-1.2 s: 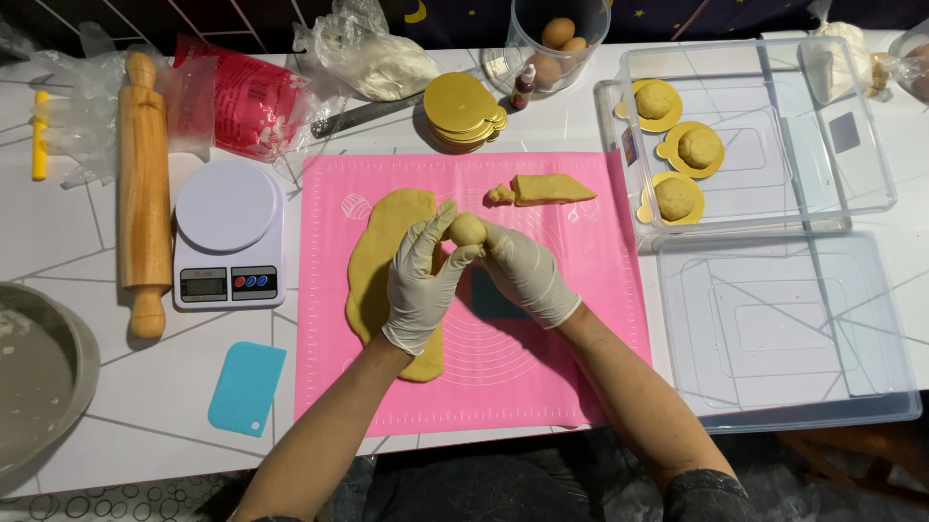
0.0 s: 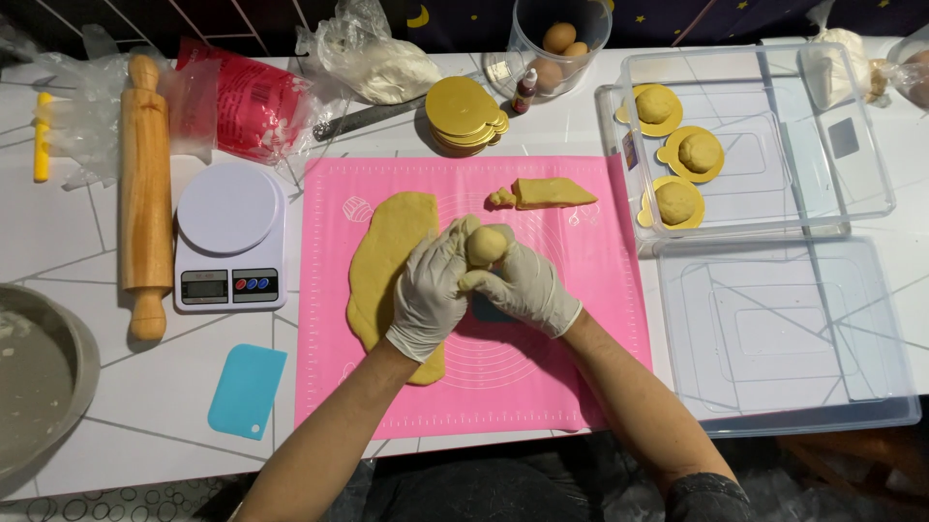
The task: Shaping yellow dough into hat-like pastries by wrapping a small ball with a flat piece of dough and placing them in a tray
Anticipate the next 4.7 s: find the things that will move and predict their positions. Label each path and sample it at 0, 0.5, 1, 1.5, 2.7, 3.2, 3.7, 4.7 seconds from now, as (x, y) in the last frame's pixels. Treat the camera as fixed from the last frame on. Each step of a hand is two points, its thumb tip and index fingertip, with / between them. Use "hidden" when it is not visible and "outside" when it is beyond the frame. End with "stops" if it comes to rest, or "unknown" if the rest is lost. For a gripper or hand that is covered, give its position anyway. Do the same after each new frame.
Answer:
left hand: (491, 269)/(470, 241) (480, 257)/(475, 213) (483, 254)/(464, 230) (490, 263)/(472, 221) (481, 262)/(471, 250) (494, 270)/(480, 229) (483, 256)/(467, 218) (494, 266)/(476, 237)
right hand: (470, 281)/(482, 248) (489, 260)/(477, 266) (457, 264)/(461, 227) (471, 250)/(460, 251) (463, 277)/(460, 255) (480, 260)/(482, 245) (456, 252)/(456, 249) (471, 262)/(483, 233)

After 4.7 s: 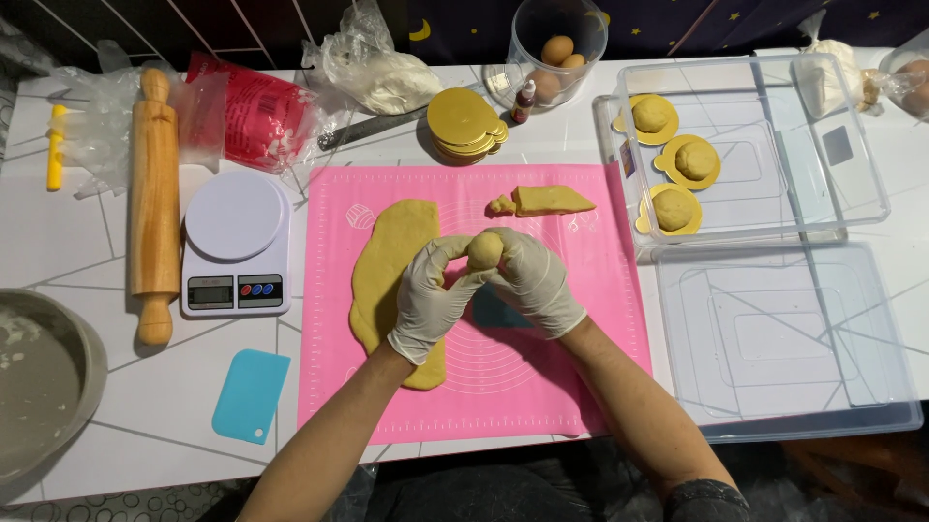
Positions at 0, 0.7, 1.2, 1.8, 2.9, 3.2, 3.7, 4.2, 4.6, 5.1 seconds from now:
yellow dough ball: (485, 251) (464, 244) (485, 250) (483, 250) (476, 249) (471, 244) (472, 245) (473, 244) stops
left hand: (493, 271)/(475, 243) (485, 258)/(462, 223) (490, 265)/(476, 217) (473, 258)/(464, 231) (490, 268)/(467, 225) (479, 257)/(466, 223) (482, 250)/(468, 222) (466, 248)/(465, 238) (466, 252)/(459, 230) (490, 266)/(481, 247)
right hand: (470, 267)/(482, 239) (473, 256)/(468, 251) (472, 266)/(463, 257) (493, 261)/(484, 254) (481, 237)/(477, 248) (469, 234)/(463, 255) (465, 256)/(460, 243) (450, 262)/(464, 230) (464, 258)/(475, 246) (470, 246)/(481, 233)

